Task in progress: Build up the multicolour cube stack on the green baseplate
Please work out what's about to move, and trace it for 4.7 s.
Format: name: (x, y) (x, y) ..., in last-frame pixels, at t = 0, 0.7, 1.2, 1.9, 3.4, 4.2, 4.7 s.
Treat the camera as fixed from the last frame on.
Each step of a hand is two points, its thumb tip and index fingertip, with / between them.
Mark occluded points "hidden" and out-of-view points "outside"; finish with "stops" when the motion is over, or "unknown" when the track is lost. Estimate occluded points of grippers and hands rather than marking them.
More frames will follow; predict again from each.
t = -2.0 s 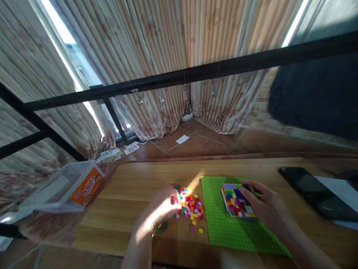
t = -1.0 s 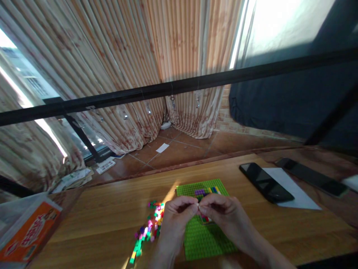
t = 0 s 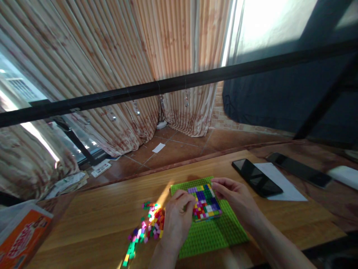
small white cube: (212, 184) (207, 187) (190, 202) hidden hidden hidden hidden
small yellow cube: hidden hidden hidden hidden (164, 249) (197, 201) (197, 200)
left hand: (193, 201)/(199, 206) (192, 205)/(201, 201) (186, 200)/(187, 197) (191, 198)/(191, 195) unknown
right hand: (211, 183)/(210, 183) (207, 188)/(205, 188) (195, 200)/(189, 201) (198, 199)/(192, 197) (169, 246)/(169, 258) (200, 202)/(199, 201) (199, 201)/(200, 199)

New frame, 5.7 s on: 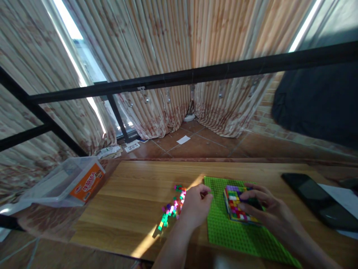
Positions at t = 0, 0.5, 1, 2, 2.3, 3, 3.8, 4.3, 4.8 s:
small white cube: hidden hidden hidden hidden (189, 191) (228, 196) (236, 198) hidden hidden
left hand: (210, 196)/(215, 195) (177, 193)/(180, 192) (171, 203)/(178, 201) (176, 204)/(181, 204) (190, 193)/(191, 199) (226, 194)/(228, 199) (236, 199)/(241, 205) stops
right hand: (240, 204)/(241, 199) (245, 196)/(244, 194) (199, 218)/(194, 220) (192, 214)/(188, 217) (198, 203)/(193, 205) (236, 196)/(230, 196) (241, 200)/(238, 202) stops

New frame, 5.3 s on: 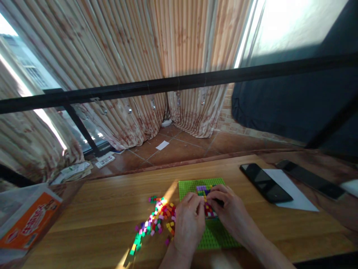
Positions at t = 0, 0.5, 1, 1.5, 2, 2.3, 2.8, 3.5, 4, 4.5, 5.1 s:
small yellow cube: (172, 242) (172, 242) (172, 242) (183, 218) (193, 197) (196, 194) hidden hidden hidden hidden hidden
left hand: (202, 201)/(207, 208) (186, 197)/(191, 191) (163, 189)/(164, 183) (160, 193)/(163, 185) (181, 200)/(187, 196) (193, 202)/(201, 198) (198, 199)/(200, 199) (202, 199)/(203, 202) (199, 199)/(202, 201) (199, 199)/(202, 203) (200, 204)/(205, 205)
right hand: (210, 198)/(205, 203) (215, 190)/(213, 192) (184, 221)/(181, 228) (171, 241)/(170, 248) (199, 201)/(192, 198) (202, 203)/(194, 191) (207, 198)/(202, 187) (214, 193)/(209, 189) (213, 192)/(208, 190) (211, 194)/(205, 191) (211, 195)/(204, 192)

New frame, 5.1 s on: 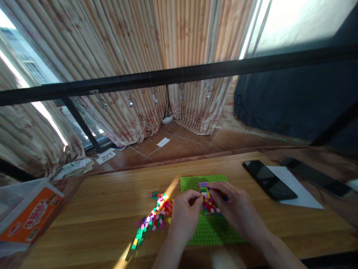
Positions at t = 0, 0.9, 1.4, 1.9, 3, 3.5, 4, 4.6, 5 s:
small purple cube: (168, 237) (168, 237) (168, 237) (168, 237) hidden hidden (171, 227) (212, 197) (206, 199)
left hand: (202, 200)/(206, 202) (202, 199)/(206, 199) (201, 198)/(205, 200) (200, 199)/(204, 201) (173, 188)/(177, 188) (160, 187)/(163, 186) (165, 190)/(170, 194) (195, 199)/(200, 197) (203, 203)/(212, 204)
right hand: (213, 191)/(206, 188) (210, 193)/(206, 197) (211, 193)/(206, 195) (207, 193)/(202, 190) (203, 196)/(201, 193) (173, 240)/(166, 244) (174, 231)/(169, 237) (214, 200)/(211, 201) (208, 201)/(208, 203)

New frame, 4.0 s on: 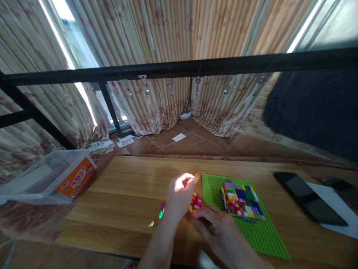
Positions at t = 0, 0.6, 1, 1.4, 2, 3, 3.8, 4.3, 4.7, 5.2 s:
small purple cube: (195, 216) (240, 198) (234, 199) (235, 200) hidden hidden hidden hidden hidden hidden
small red cube: hidden hidden hidden hidden hidden hidden hidden (198, 214) (209, 204) (226, 198)
left hand: (192, 180)/(195, 185) (222, 196)/(227, 195) (231, 202)/(241, 205) (232, 204)/(241, 205) (232, 204)/(240, 207) (196, 180)/(200, 179) (192, 181)/(196, 179) (193, 181)/(197, 180) (207, 191)/(212, 192) (222, 200)/(232, 201)
right hand: (199, 220)/(193, 225) (243, 202)/(239, 202) (236, 201)/(234, 203) (244, 198)/(240, 200) (240, 198)/(236, 200) (216, 210)/(209, 213) (202, 211)/(194, 205) (203, 214)/(199, 217) (207, 205)/(207, 207) (226, 202)/(226, 204)

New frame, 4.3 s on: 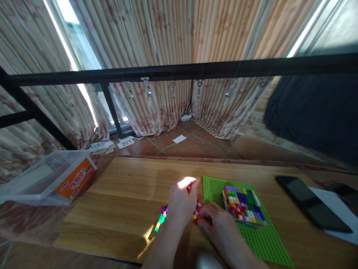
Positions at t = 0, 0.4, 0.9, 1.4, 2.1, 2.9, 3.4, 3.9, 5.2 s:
small red cube: (199, 217) (210, 208) (228, 202) (241, 202) (237, 202) hidden hidden hidden hidden
small orange cube: hidden hidden hidden hidden hidden hidden hidden (197, 219) (217, 196)
left hand: (195, 184)/(198, 183) (209, 194)/(213, 196) (224, 204)/(234, 205) (234, 202)/(241, 205) (233, 203)/(238, 204) (232, 205)/(236, 204) (200, 179)/(203, 181) (193, 179)/(196, 181) (215, 200)/(222, 199)
right hand: (204, 218)/(200, 221) (209, 209)/(208, 211) (228, 206)/(228, 208) (261, 194)/(255, 193) (246, 199)/(242, 197) (239, 200)/(236, 204) (226, 205)/(223, 207) (204, 218)/(199, 221) (220, 200)/(216, 197)

